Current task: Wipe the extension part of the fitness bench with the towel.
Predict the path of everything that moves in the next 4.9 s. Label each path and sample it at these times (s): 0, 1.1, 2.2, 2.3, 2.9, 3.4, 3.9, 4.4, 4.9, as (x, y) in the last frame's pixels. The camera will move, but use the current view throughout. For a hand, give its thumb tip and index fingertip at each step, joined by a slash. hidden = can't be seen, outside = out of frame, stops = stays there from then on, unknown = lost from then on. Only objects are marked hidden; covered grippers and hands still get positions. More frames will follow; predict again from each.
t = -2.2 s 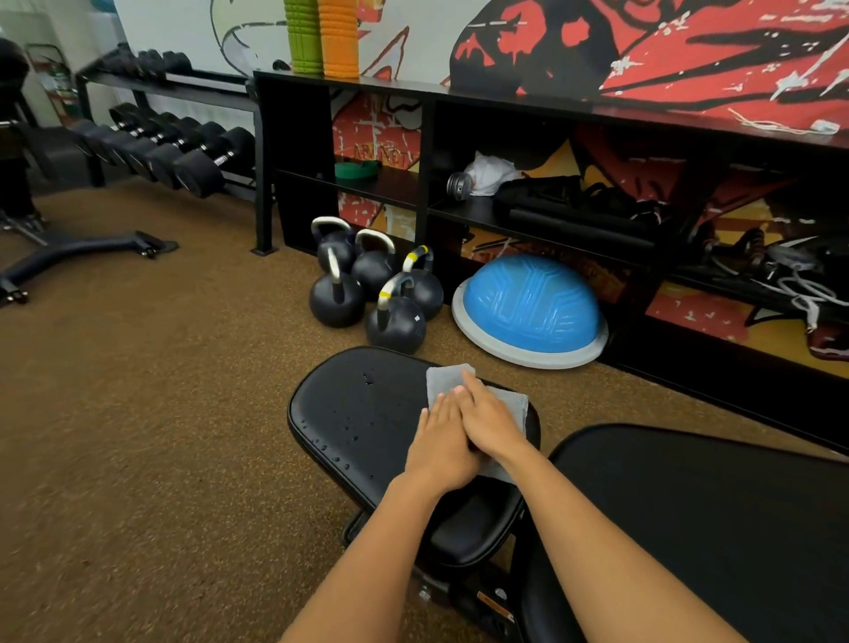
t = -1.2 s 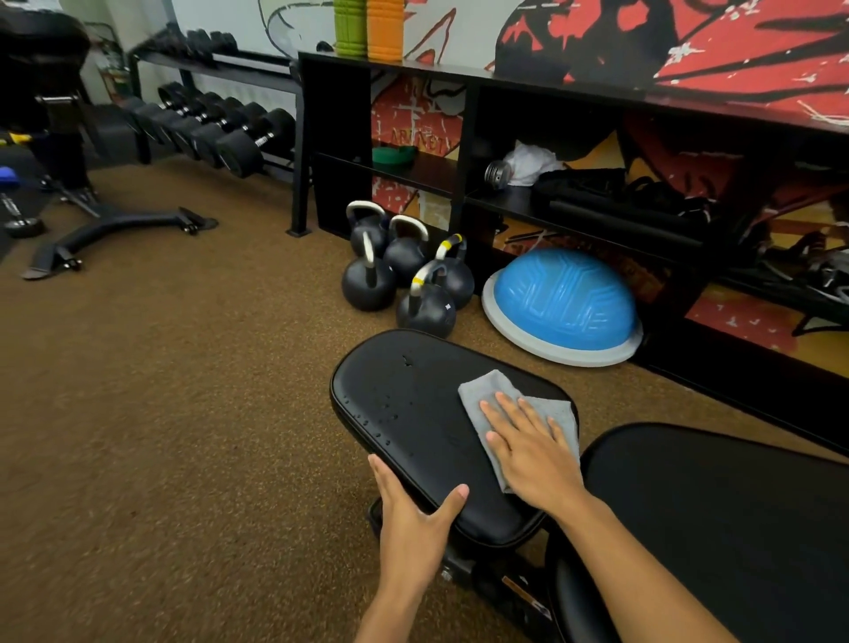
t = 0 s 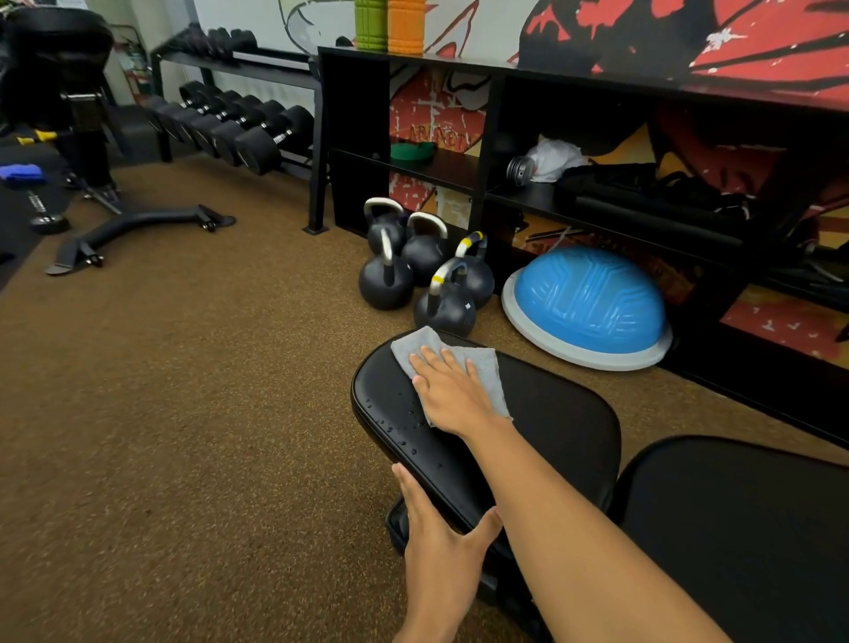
gray towel: (451, 375) (545, 434) (504, 438) (500, 442) (488, 421) (431, 414) (474, 475) (505, 439) (413, 400)
left hand: (499, 494)/(385, 457) (505, 500)/(391, 455) (506, 461)/(476, 406) (539, 468)/(518, 419) (544, 428)/(514, 380) (481, 416)/(423, 370) (536, 482)/(465, 413) (555, 448)/(500, 388) (459, 391)/(402, 357)
right hand: (419, 371)/(413, 348) (522, 439)/(503, 405) (485, 456)/(465, 422) (536, 451)/(508, 425) (593, 465)/(587, 434) (593, 467)/(586, 437) (596, 470)/(585, 437) (593, 479)/(588, 439) (593, 479)/(588, 439)

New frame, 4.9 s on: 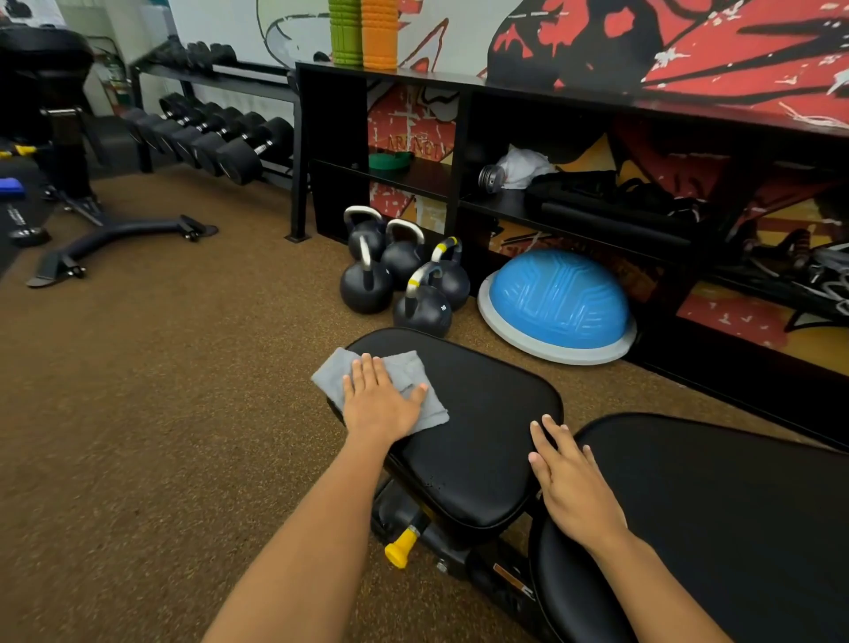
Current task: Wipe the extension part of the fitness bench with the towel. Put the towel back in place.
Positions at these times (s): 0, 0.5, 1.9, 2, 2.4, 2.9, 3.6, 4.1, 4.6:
gray towel: (381, 390) (392, 424) (460, 466) (437, 463) (442, 484) (487, 493) (602, 522) outside hidden
left hand: (421, 380)/(371, 352) (421, 417)/(351, 403) (505, 499)/(479, 438) (478, 488)/(454, 429) (472, 493)/(454, 452) (535, 507)/(517, 463) (635, 506)/(635, 505) outside outside
right hand: (533, 450)/(532, 418) (534, 451)/(533, 418) (663, 473)/(641, 446) (699, 483)/(672, 458) (761, 552)/(724, 525) (773, 562)/(734, 536) (733, 547)/(703, 514) outside unknown

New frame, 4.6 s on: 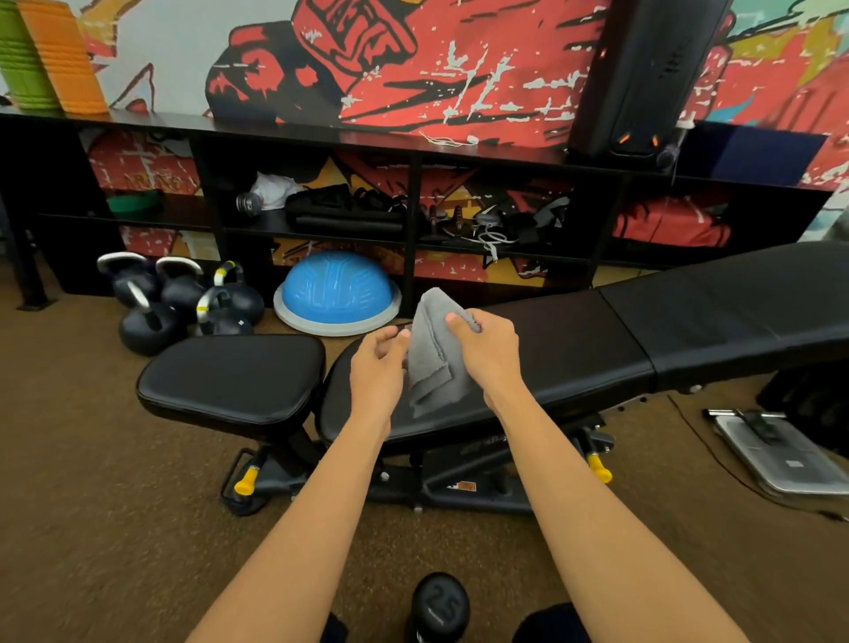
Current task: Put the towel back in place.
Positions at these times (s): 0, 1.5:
gray towel: (436, 353) (449, 575)
left hand: (405, 328)/(405, 329) (433, 565)/(420, 551)
right hand: (451, 315)/(473, 339) (467, 556)/(462, 555)

